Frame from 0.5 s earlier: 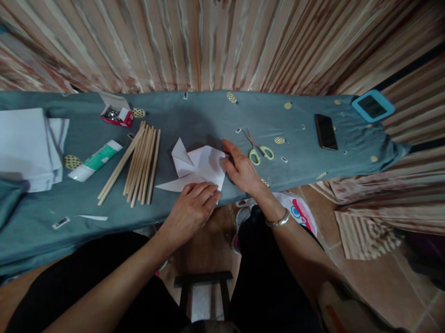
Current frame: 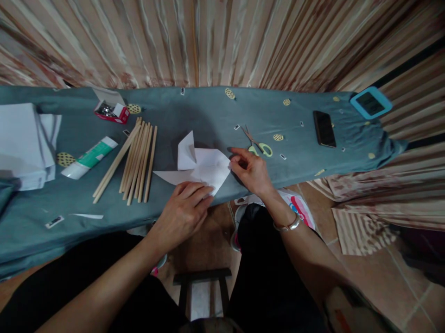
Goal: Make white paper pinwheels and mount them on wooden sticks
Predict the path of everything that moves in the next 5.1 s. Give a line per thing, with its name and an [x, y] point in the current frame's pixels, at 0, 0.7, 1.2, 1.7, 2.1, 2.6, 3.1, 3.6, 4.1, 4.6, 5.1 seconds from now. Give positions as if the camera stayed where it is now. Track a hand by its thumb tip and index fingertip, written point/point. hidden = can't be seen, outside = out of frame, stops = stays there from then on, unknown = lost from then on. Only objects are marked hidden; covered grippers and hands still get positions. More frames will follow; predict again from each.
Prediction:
left hand: [208, 204]/[215, 200] [193, 200]/[201, 197] [192, 202]/[197, 199] [204, 200]/[208, 196] [202, 201]/[207, 196] [203, 202]/[208, 196] [200, 200]/[204, 194] [200, 203]/[208, 192] stops
right hand: [232, 163]/[228, 151] [242, 183]/[226, 169] [230, 193]/[221, 190] [241, 191]/[226, 183] [233, 194]/[225, 189] [216, 181]/[213, 181] [206, 173]/[206, 174] [206, 171]/[204, 171] [204, 170]/[201, 169] stops

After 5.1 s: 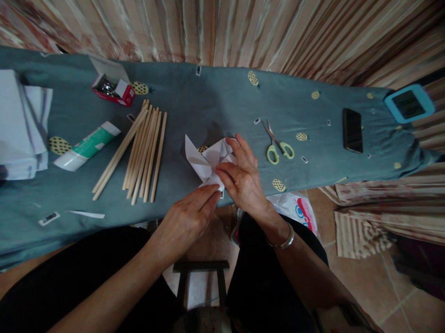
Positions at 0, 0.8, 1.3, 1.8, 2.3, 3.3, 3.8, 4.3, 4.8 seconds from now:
white paper pinwheel: [210, 163] [211, 162] [211, 166] [211, 166] [210, 165] [211, 165] [209, 162] [219, 167] [219, 169]
left hand: [212, 207]/[221, 195] [211, 202]/[220, 192] [193, 186]/[175, 155] [191, 180]/[179, 159] [195, 179]/[187, 161] [206, 164]/[210, 160] [225, 176]/[215, 162] [225, 175]/[216, 166] [221, 170]/[213, 161]
right hand: [219, 169]/[213, 171] [221, 177]/[210, 173] [223, 181]/[213, 173] [224, 184]/[213, 175] [220, 180]/[214, 176] [220, 186]/[214, 169] [218, 200]/[211, 172] [225, 207]/[220, 177] [257, 186]/[261, 157]

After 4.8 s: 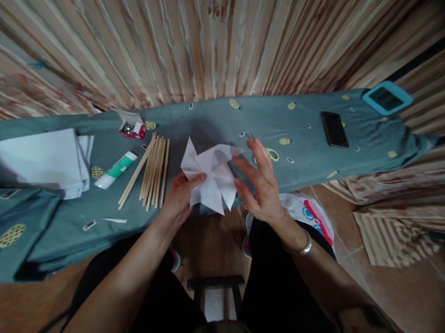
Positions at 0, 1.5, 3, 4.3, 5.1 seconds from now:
white paper pinwheel: [210, 175] [209, 169] [221, 176] stops
left hand: [210, 175]/[206, 170] [214, 171]/[210, 167] [225, 179]/[218, 175] stops
right hand: [238, 184]/[232, 160] [221, 178]/[221, 183] [220, 182]/[232, 183] [220, 181]/[224, 179] [219, 182]/[224, 176]

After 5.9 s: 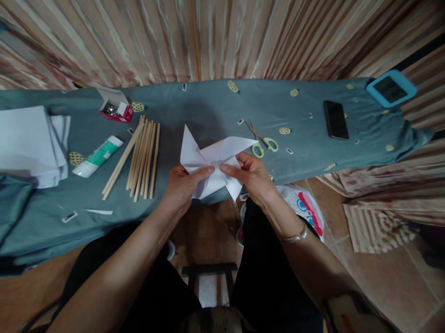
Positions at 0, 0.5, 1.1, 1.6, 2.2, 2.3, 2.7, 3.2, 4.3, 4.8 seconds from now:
white paper pinwheel: [216, 165] [213, 165] [213, 164] [211, 163] [212, 163] [213, 163] [212, 162] [211, 162] [211, 161] [196, 150]
left hand: [218, 168]/[212, 163] [213, 167]/[209, 163] [215, 166]/[210, 163] [216, 165]/[208, 163] [217, 166]/[209, 162] [217, 166]/[209, 162] [215, 166]/[208, 161] [215, 166]/[208, 161] [213, 165]/[207, 162] [197, 153]/[189, 150]
right hand: [218, 166]/[221, 162] [214, 169]/[216, 161] [211, 165]/[218, 159] [210, 165]/[218, 158] [211, 164]/[219, 161] [211, 164]/[220, 161] [214, 163]/[220, 160] [213, 162]/[219, 158] [211, 163]/[218, 159] [226, 143]/[226, 138]

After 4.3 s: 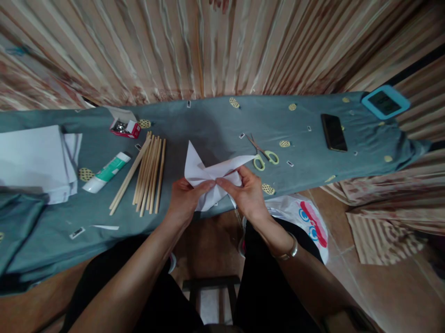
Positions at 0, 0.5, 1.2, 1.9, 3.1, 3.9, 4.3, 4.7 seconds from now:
white paper pinwheel: [216, 177] [202, 167] [171, 158] outside outside [20, 143] [132, 153] [183, 159]
metal thumbtack: hidden hidden hidden hidden hidden [133, 122] [194, 169] [214, 171]
left hand: [218, 182]/[212, 177] [203, 170]/[195, 166] [172, 161]/[164, 155] [14, 144]/outside [8, 150]/outside [31, 148]/[14, 139] [133, 156]/[128, 155] [183, 162]/[176, 158]
right hand: [216, 179]/[222, 174] [230, 161]/[231, 155] [229, 152]/[225, 151] [121, 130]/[123, 130] [130, 127]/[132, 130] [134, 119]/[136, 126] [201, 162]/[203, 164] [213, 170]/[218, 168]

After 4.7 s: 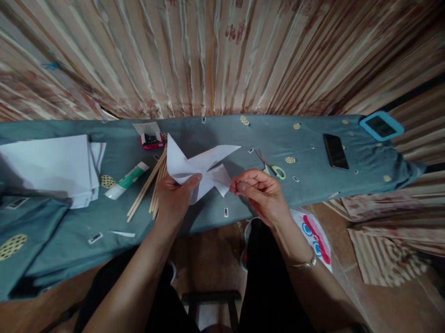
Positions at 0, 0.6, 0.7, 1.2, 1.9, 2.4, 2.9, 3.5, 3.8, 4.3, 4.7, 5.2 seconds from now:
metal thumbtack: [234, 186] [208, 179] [209, 180] [209, 181] [210, 182] stops
left hand: [202, 175]/[195, 170] [208, 178]/[205, 172] [207, 179]/[205, 173] [206, 179]/[205, 174] [206, 181]/[206, 176] [207, 182]/[207, 177] [208, 183]/[209, 177] stops
right hand: [235, 186]/[237, 183] [213, 185]/[209, 184] [212, 185]/[209, 182] [214, 186]/[209, 186] [213, 186]/[210, 185] [212, 187]/[211, 186] [213, 186]/[216, 182] [212, 184]/[226, 159] [211, 186]/[231, 152] [211, 186]/[236, 151] [211, 186]/[232, 154] [211, 186]/[230, 155]

